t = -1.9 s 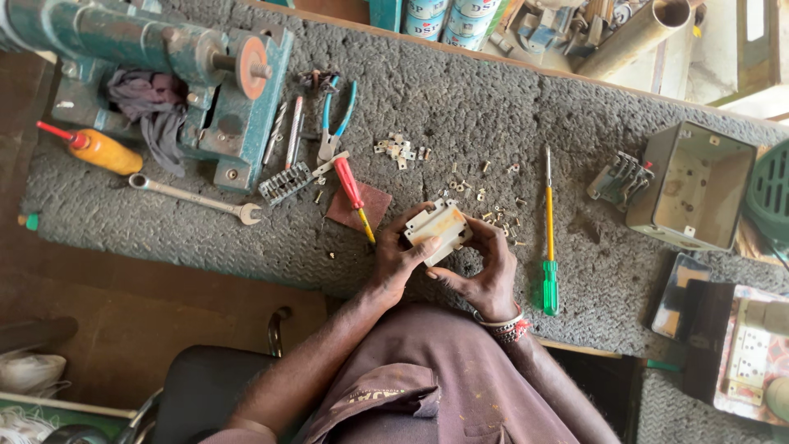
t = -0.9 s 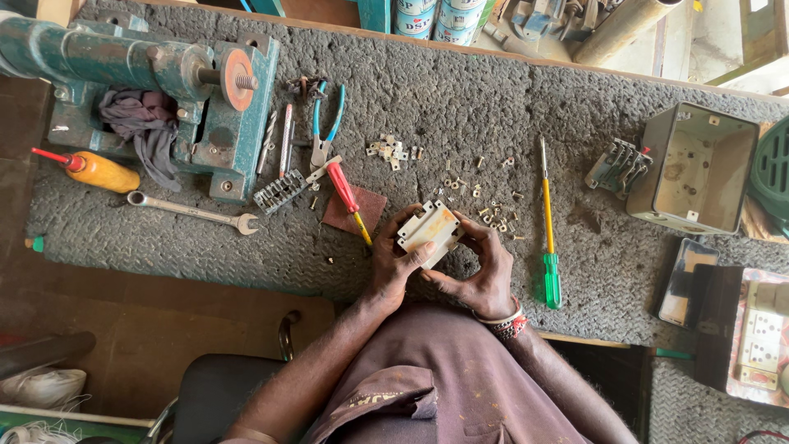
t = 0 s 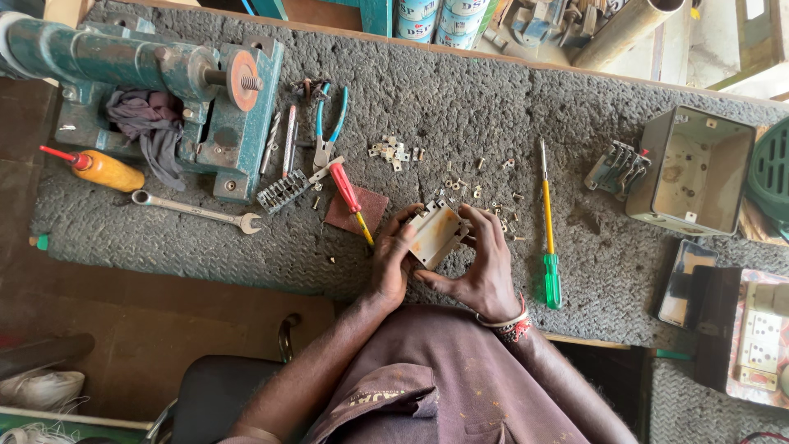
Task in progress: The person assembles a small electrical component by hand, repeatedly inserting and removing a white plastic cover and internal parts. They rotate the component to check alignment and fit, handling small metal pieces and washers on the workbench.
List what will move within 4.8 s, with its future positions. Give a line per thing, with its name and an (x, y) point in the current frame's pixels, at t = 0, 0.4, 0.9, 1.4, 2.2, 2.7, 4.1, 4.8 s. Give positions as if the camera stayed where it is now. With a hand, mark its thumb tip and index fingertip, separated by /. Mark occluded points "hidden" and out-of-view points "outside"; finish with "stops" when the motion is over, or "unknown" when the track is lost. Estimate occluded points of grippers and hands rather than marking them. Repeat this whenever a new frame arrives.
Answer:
white plastic cover plate: (435, 236) (434, 232) (434, 230) (453, 226) (474, 226) (484, 269) (494, 255) (439, 217)
left hand: (408, 231)/(418, 209) (390, 219)/(418, 204) (404, 222)/(418, 204) (395, 215)/(418, 202) (401, 217)/(419, 203) (400, 218)/(420, 205) (399, 216)/(421, 203) (399, 211)/(419, 194)
right hand: (418, 276)/(466, 204) (414, 267)/(456, 199) (414, 264)/(456, 197) (444, 257)/(476, 199) (462, 259)/(497, 203) (477, 298)/(502, 261) (483, 282)/(511, 235) (426, 249)/(463, 192)

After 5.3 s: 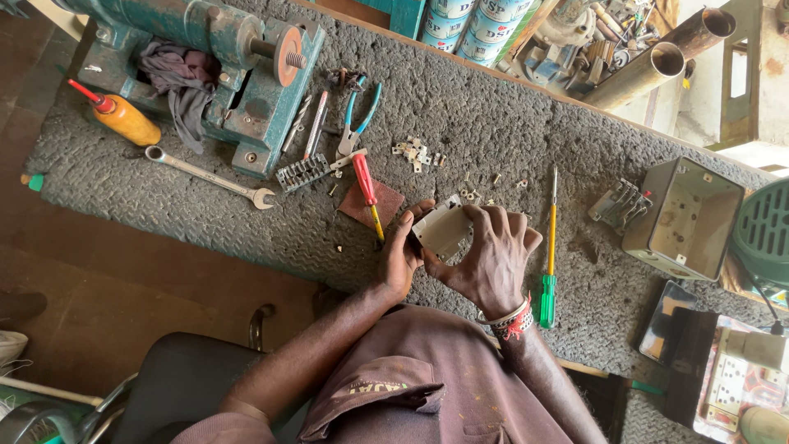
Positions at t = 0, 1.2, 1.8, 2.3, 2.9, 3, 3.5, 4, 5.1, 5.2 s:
left hand: (405, 215)/(427, 203) (406, 216)/(429, 206) (404, 217)/(429, 209) (403, 216)/(429, 210) (401, 219)/(427, 212) (400, 218)/(427, 211) (399, 217)/(428, 212) (429, 241)/(431, 215) (438, 241)/(435, 214) (438, 241)/(435, 214)
right hand: (423, 258)/(468, 205) (426, 258)/(467, 208) (422, 254)/(466, 206) (424, 260)/(466, 206) (440, 269)/(470, 212) (442, 269)/(470, 212) (443, 270)/(477, 228) stops

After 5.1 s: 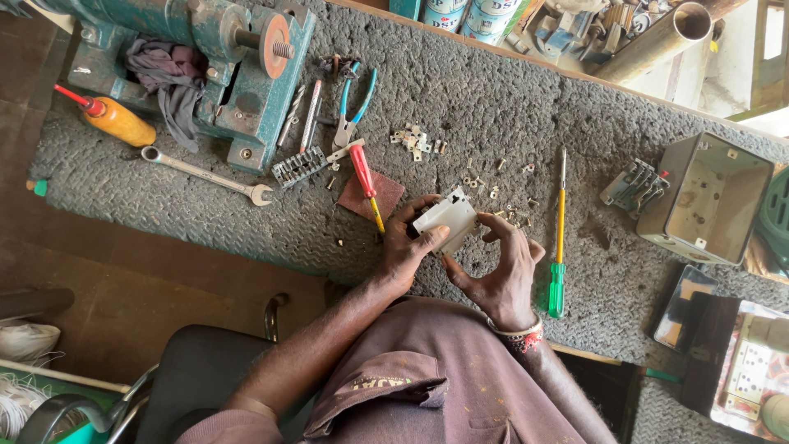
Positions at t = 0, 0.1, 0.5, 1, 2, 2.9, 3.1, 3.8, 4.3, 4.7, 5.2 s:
white plastic cover plate: (446, 221) (447, 221) (445, 222) (447, 221) (459, 232) (486, 275) (485, 275) (489, 277) (506, 241) (526, 237) (540, 235)
black contactor body with metal terminals: (423, 223) (423, 223) (422, 224) (422, 225) (442, 217) (487, 224) (485, 226) (489, 240) (492, 203) (496, 211) (508, 228)
left hand: (444, 230)/(440, 201) (444, 230)/(440, 201) (442, 232)/(439, 204) (443, 229)/(443, 202) (449, 243)/(428, 186) (484, 278)/(493, 261) (482, 279)/(494, 271) (484, 293)/(501, 293) (498, 239)/(504, 226) (516, 255)/(531, 236) (521, 281)/(551, 304)
right hand: (445, 261)/(482, 216) (445, 262)/(484, 216) (445, 263)/(480, 217) (444, 260)/(472, 223) (475, 256)/(494, 216) (489, 297)/(520, 236) (486, 299)/(518, 236) (503, 286)/(538, 238) (468, 288)/(500, 231) (473, 292)/(503, 234) (493, 293)/(518, 230)

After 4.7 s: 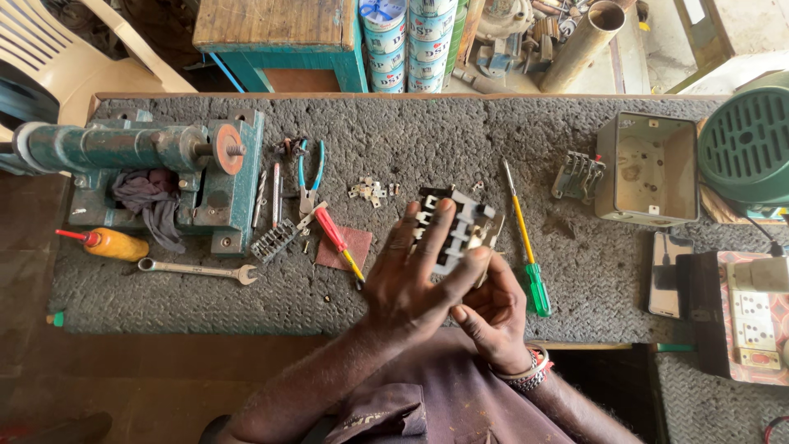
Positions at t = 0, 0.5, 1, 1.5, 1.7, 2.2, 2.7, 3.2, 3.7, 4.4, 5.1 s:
white plastic cover plate: (486, 247) (497, 242) (504, 239) (467, 252) (456, 263) (449, 241) (449, 233) (448, 234) (448, 233) (450, 232) hidden
black contactor body with metal terminals: (452, 231) (467, 243) (478, 241) (467, 283) (468, 295) (452, 267) (455, 259) (453, 260) (454, 259) (455, 258) (452, 247)
left hand: (481, 266)/(471, 247) (493, 289)/(498, 302) (509, 286)/(521, 283) (441, 257)/(430, 219) (444, 287)/(439, 251) (431, 273)/(412, 225) (436, 273)/(428, 225) (436, 275)/(427, 226) (435, 274)/(427, 226) (438, 272)/(429, 224) (439, 245)/(431, 215)
right hand: (457, 311)/(473, 249) (474, 307)/(488, 242) (483, 279)/(494, 242) (505, 292)/(472, 261) (504, 296)/(476, 267) (479, 269)/(461, 245) (478, 260)/(468, 228) (476, 262)/(467, 229) (477, 261)/(468, 228) (478, 259)/(469, 227) (477, 229)/(466, 219)

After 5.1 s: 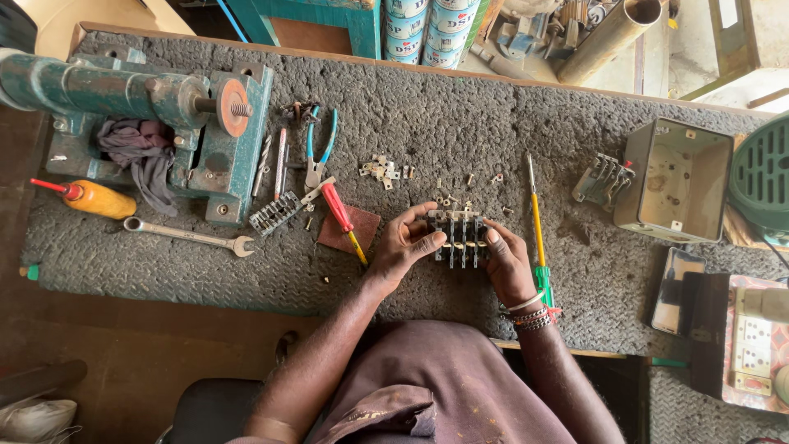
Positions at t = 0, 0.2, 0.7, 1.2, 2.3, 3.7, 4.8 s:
left hand: (447, 236)/(438, 201) (445, 234)/(443, 199) (442, 224)/(448, 207) (438, 215)/(446, 208) (438, 214)/(446, 207) (438, 214)/(445, 206) (429, 217)/(438, 209)

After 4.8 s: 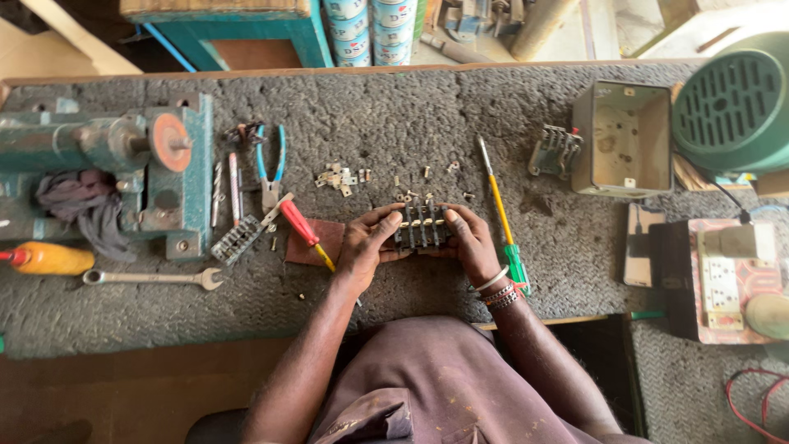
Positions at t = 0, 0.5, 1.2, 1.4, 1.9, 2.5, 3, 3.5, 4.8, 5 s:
white plastic cover plate: hidden hidden hidden hidden hidden hidden hidden (432, 207) (420, 213) (417, 219)
black contactor body with metal terminals: (422, 227) (419, 226) (420, 226) (421, 227) (424, 229) (428, 230) (433, 236) (436, 232) (419, 238) (401, 247)
left hand: (397, 214)/(406, 204) (396, 214)/(404, 205) (396, 214)/(404, 204) (398, 213)/(406, 204) (403, 215)/(408, 203) (405, 218)/(410, 203) (412, 237)/(401, 195) (407, 231)/(401, 214) (422, 258)/(391, 213) (404, 257)/(382, 208)
right hand: (447, 206)/(431, 199) (444, 207)/(428, 201) (445, 207)/(430, 200) (446, 207)/(430, 200) (447, 209)/(432, 200) (448, 211)/(436, 198) (457, 228)/(447, 202) (461, 230)/(463, 201) (418, 261)/(445, 213) (400, 279)/(427, 231)

